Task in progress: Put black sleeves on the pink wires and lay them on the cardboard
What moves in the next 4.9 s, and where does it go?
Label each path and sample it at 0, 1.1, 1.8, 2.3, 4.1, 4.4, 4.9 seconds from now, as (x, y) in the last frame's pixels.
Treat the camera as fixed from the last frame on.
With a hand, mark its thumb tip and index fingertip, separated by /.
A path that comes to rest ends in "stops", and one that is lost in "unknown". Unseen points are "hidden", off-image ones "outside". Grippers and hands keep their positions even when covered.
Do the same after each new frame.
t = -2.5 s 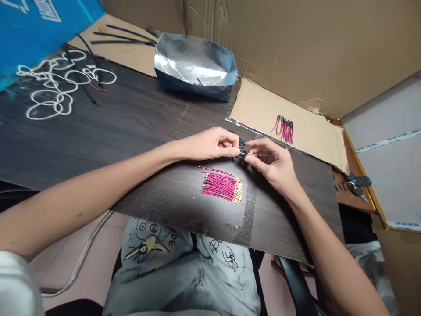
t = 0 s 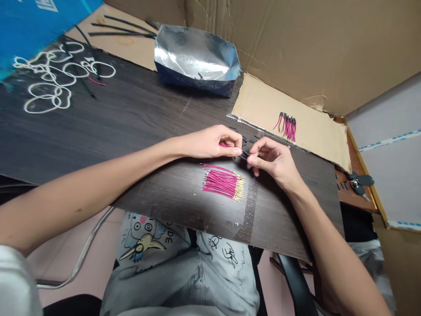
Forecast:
small bunch of pink wires: (236, 151) (240, 155) (247, 153) (255, 140) (303, 122) (300, 128) (295, 132)
short black sleeve: (245, 155) (246, 156) (249, 156) (254, 142) (305, 114) hidden hidden
left hand: (242, 157)/(235, 160) (244, 160)/(236, 162) (247, 158)/(236, 163) (254, 148)/(242, 158) (251, 139)/(252, 134) (242, 139)/(246, 140) (237, 138)/(240, 141)
right hand: (246, 163)/(253, 155) (249, 159)/(251, 158) (253, 155)/(250, 155) (255, 149)/(252, 145) (293, 129)/(290, 140) (295, 136)/(294, 143) (295, 135)/(296, 140)

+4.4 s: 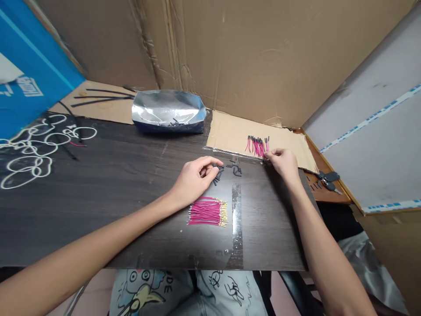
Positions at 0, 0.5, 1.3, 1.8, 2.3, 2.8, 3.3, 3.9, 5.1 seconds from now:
small bunch of pink wires: hidden (208, 200) (209, 197) (216, 193) (218, 182) (217, 176) (212, 164) (213, 165) (215, 170)
left hand: (218, 170)/(222, 169) (214, 169)/(218, 170) (209, 199)/(205, 199) (214, 193)/(211, 196) (218, 186)/(214, 191) (218, 178)/(216, 185) (215, 166)/(211, 172) (217, 168)/(211, 173) (218, 172)/(214, 177)
right hand: (266, 154)/(268, 159) (266, 153)/(268, 157) (239, 175)/(242, 173) (239, 173)/(240, 175) (237, 172)/(235, 174) (227, 175)/(225, 177) (232, 172)/(229, 174) (230, 169)/(229, 172) (224, 174)/(224, 175)

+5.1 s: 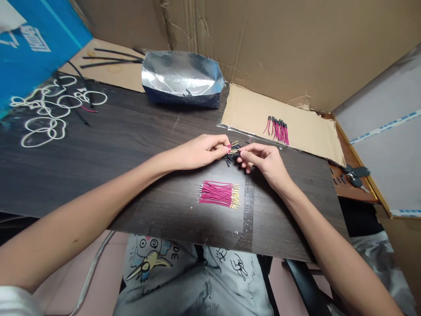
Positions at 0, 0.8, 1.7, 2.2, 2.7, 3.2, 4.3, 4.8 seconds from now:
right hand: (239, 153)/(239, 155) (238, 155)/(238, 150) (237, 157)/(241, 149) (236, 158)/(241, 145) (240, 154)/(248, 142) (240, 155)/(247, 144) stops

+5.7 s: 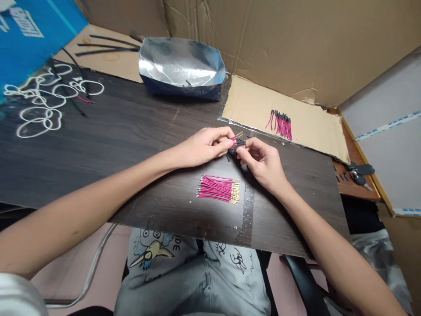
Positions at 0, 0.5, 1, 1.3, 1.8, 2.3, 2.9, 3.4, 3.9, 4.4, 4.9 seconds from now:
small bunch of pink wires: (234, 140) (233, 144) (236, 144) (236, 143) (235, 145) (236, 147) (237, 150) (237, 148) (237, 149) (235, 142) (232, 141)
left hand: (236, 144)/(233, 150) (235, 148)/(229, 154) (238, 148)/(232, 153) (237, 147)/(232, 152) (239, 148)/(228, 153) (240, 150)/(232, 154) (242, 157)/(231, 154) (243, 154)/(231, 154) (243, 153)/(231, 154) (240, 146)/(228, 147) (236, 145)/(225, 146)
right hand: (237, 150)/(241, 155) (243, 145)/(243, 148) (247, 142)/(243, 151) (247, 143)/(244, 152) (245, 146)/(243, 155) (246, 147)/(240, 149) (246, 148)/(240, 151) (246, 148)/(242, 153) (245, 150)/(242, 153) (258, 135)/(262, 143) (244, 154)/(244, 156)

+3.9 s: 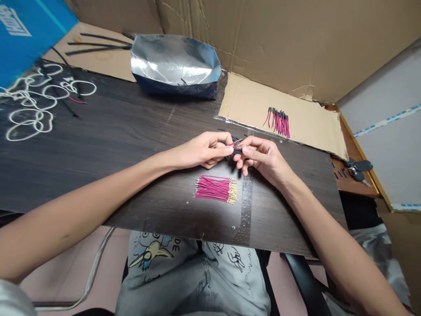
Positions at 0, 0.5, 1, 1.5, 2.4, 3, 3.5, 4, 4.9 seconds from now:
small bunch of pink wires: (234, 148) (231, 141) (228, 140) (228, 144) (228, 145) (227, 148) (225, 140) stops
left hand: (239, 152)/(228, 153) (236, 145)/(224, 146) (233, 144)/(221, 145) (232, 148)/(223, 151) (231, 151)/(221, 154) (231, 154)/(223, 157) (230, 144)/(219, 145) (229, 146)/(219, 148) (229, 145)/(220, 148)
right hand: (242, 150)/(239, 153) (254, 133)/(259, 142) (241, 153)/(242, 155) (244, 146)/(241, 148) (246, 145)/(242, 148) (237, 152)/(241, 145) (233, 156)/(234, 153) (238, 153)/(236, 151) (242, 144)/(240, 147)

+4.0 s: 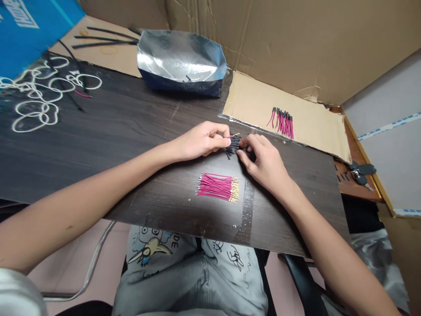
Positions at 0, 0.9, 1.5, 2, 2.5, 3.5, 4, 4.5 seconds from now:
small bunch of pink wires: (230, 140) (230, 140) (230, 144) (231, 147) (232, 145) (237, 144) (238, 143) (241, 142)
left hand: (233, 144)/(223, 146) (233, 144)/(224, 146) (233, 150)/(223, 151) (232, 154)/(224, 156) (237, 151)/(226, 154) (241, 147)/(230, 157) (247, 146)/(229, 154) (251, 144)/(231, 154)
right hand: (242, 152)/(239, 150) (246, 143)/(244, 146) (248, 141)/(245, 144) (243, 147)/(239, 147) (242, 145)/(240, 145) (244, 141)/(244, 143) (250, 143)/(244, 137) (253, 138)/(244, 139)

